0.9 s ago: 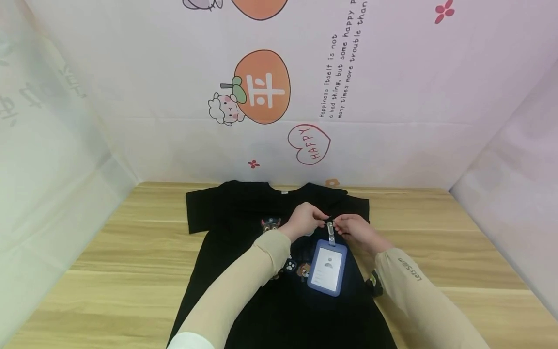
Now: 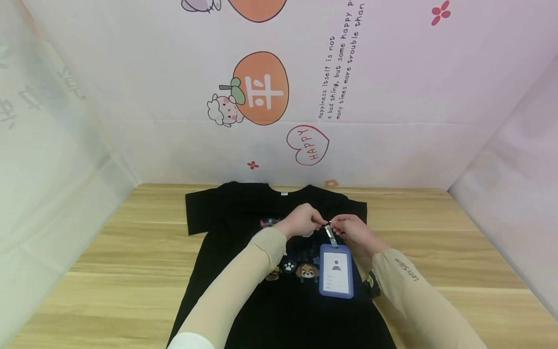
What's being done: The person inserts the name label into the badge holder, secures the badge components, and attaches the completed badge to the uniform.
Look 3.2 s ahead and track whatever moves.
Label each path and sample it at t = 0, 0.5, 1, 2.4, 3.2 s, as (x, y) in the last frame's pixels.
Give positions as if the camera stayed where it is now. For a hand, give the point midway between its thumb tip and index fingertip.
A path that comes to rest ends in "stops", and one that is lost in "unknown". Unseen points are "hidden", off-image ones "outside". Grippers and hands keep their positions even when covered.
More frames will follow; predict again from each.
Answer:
left hand: (328, 225) (328, 226) (329, 226) (249, 221) unknown
right hand: (337, 225) (338, 226) (337, 228) (349, 229) unknown

